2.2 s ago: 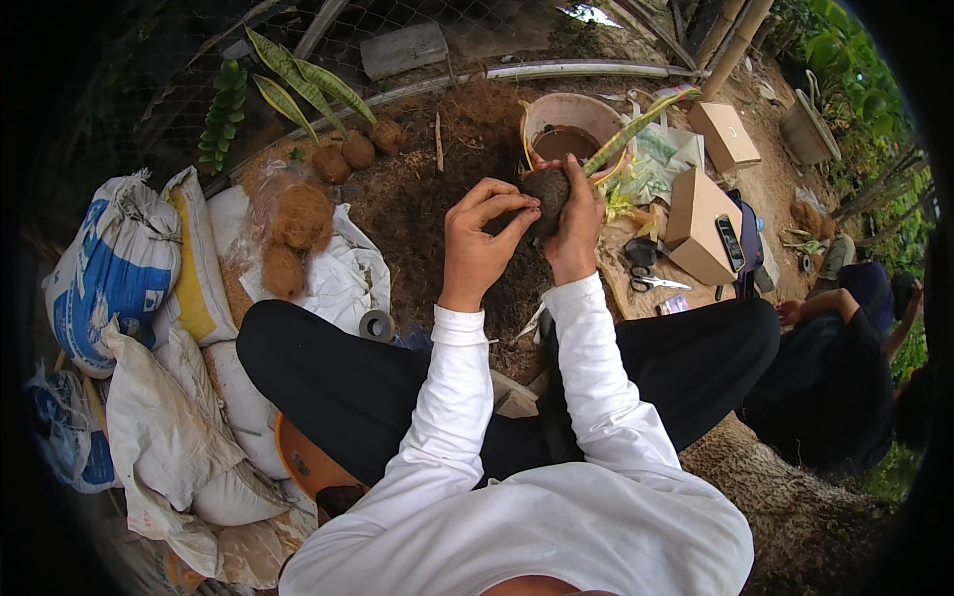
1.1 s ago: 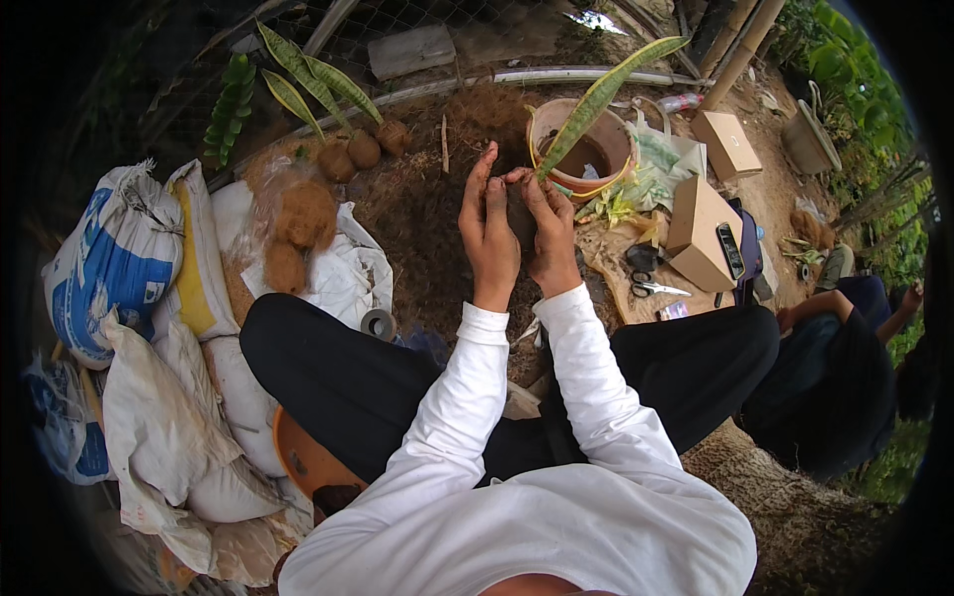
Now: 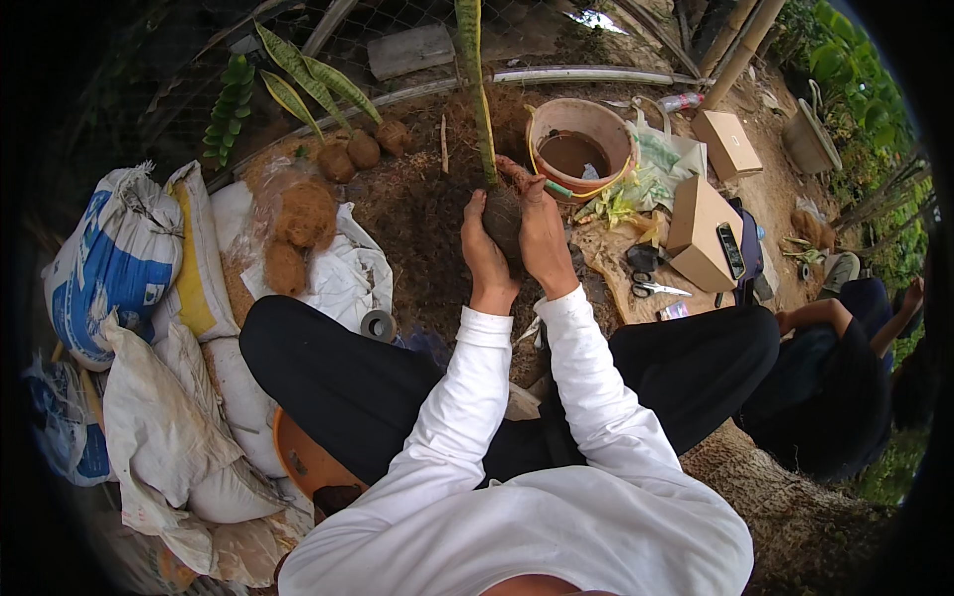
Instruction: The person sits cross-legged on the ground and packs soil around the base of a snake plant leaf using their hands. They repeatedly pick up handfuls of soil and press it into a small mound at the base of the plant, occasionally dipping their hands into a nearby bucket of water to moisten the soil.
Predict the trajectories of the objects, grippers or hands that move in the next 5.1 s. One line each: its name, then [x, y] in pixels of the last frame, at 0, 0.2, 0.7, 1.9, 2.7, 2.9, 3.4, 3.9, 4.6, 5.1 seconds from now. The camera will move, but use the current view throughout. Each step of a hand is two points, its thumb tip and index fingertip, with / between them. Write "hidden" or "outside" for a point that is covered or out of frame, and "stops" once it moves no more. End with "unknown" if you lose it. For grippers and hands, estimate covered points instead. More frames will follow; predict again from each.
snake plant leaf with soil ball: [502, 221] [499, 216] [497, 215] [461, 195] [469, 201] [464, 201] [461, 208] [508, 213] [504, 206] [515, 212]
left hand: [477, 194]/[501, 181] [466, 192]/[496, 180] [463, 181]/[493, 178] [432, 166]/[454, 171] [438, 172]/[461, 175] [428, 171]/[452, 173] [427, 174]/[453, 176] [483, 189]/[502, 183] [469, 190]/[482, 176] [497, 193]/[510, 176]
right hand: [543, 178]/[500, 159] [570, 168]/[525, 148] [549, 168]/[541, 162] [478, 226]/[477, 209] [475, 224]/[499, 201] [473, 237]/[493, 199] [481, 224]/[496, 197] [549, 171]/[517, 150] [563, 175]/[520, 165] [527, 176]/[501, 174]

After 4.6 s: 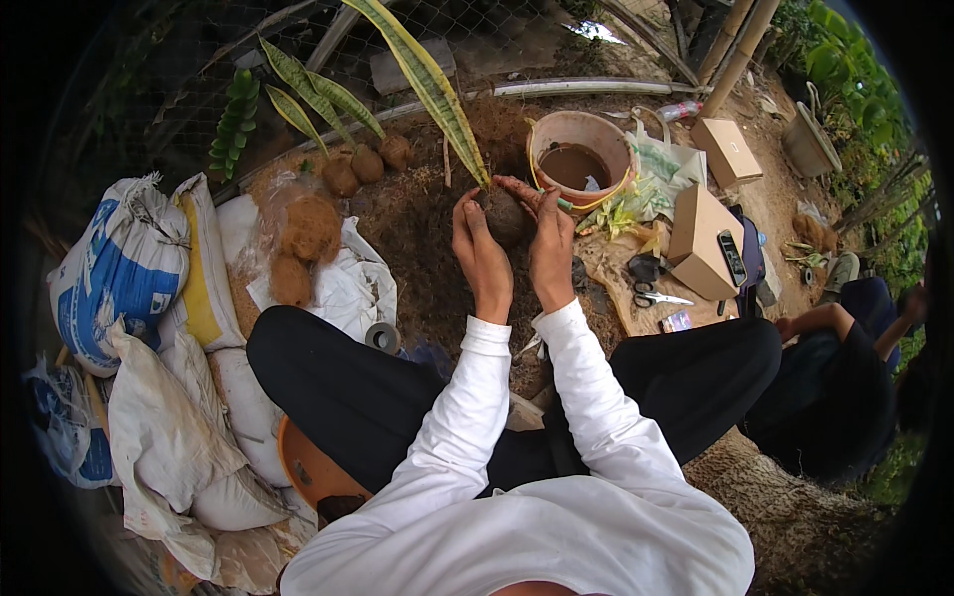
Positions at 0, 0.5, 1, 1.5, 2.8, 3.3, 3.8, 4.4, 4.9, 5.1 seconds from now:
snake plant leaf with soil ball: [505, 218] [516, 223] [521, 228] [513, 223] [508, 236] [515, 233] [509, 241] [503, 228] [495, 236] [492, 236]
left hand: [472, 202]/[484, 188] [499, 204]/[511, 187] [478, 200]/[502, 175] [482, 194]/[495, 183] [493, 210]/[491, 180] [507, 216]/[487, 176] [494, 213]/[481, 178] [466, 201]/[483, 181] [461, 210]/[485, 192] [460, 212]/[482, 194]
right hand: [563, 186]/[521, 176] [528, 188]/[503, 186] [552, 188]/[524, 192] [532, 194]/[510, 195] [517, 208]/[502, 192] [527, 206]/[510, 191] [527, 210]/[508, 196] [524, 202]/[504, 185] [508, 206]/[486, 193] [503, 211]/[481, 198]

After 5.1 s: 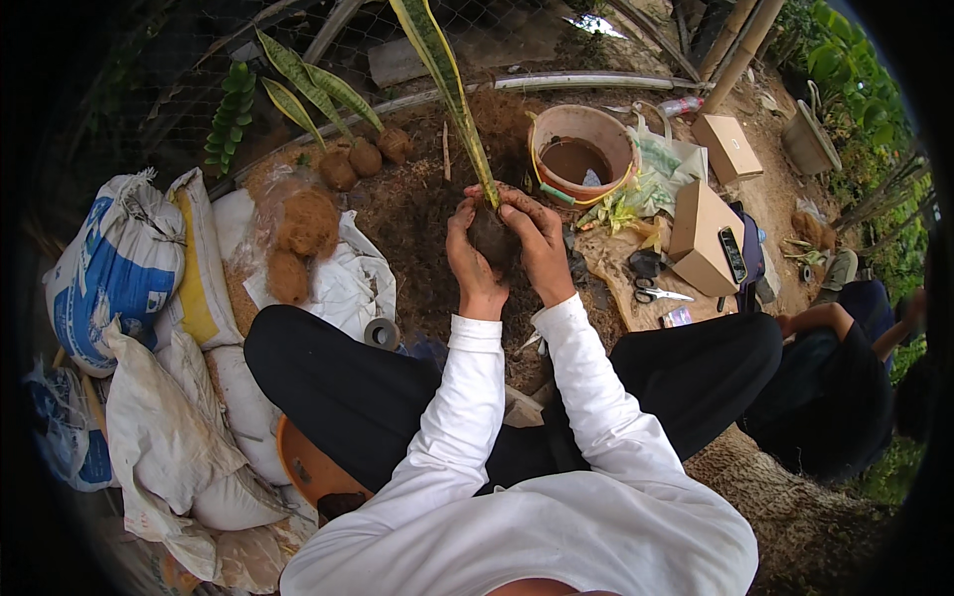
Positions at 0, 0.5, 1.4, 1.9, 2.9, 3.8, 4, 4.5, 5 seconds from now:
snake plant leaf with soil ball: [493, 234] [522, 225] [507, 218] [504, 229] [507, 227] [520, 235] [522, 228] [521, 235] [514, 225]
left hand: [460, 209]/[482, 191] [492, 197]/[487, 182] [459, 189]/[481, 168] [441, 201]/[486, 175] [457, 200]/[493, 182] [450, 203]/[471, 170] [474, 202]/[487, 169] [471, 203]/[490, 164] [466, 202]/[499, 190]
right hand: [505, 208]/[482, 195] [548, 187]/[512, 186] [554, 189]/[515, 184] [519, 195]/[509, 187] [528, 192]/[511, 191] [554, 185]/[527, 208] [560, 184]/[514, 189] [553, 193]/[515, 203] [585, 194]/[516, 155]

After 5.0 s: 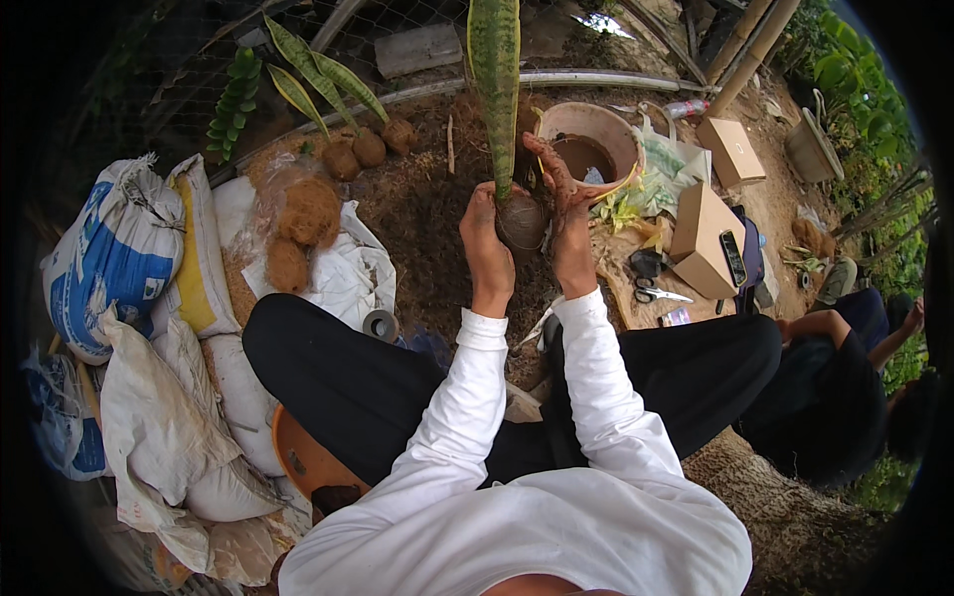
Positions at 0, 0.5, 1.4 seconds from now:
snake plant leaf with soil ball: [520, 221] [516, 218] [552, 210]
left hand: [473, 195]/[506, 185] [472, 197]/[503, 187] [405, 212]/[417, 211]
right hand: [593, 192]/[524, 151] [566, 183]/[513, 148] [595, 182]/[551, 175]

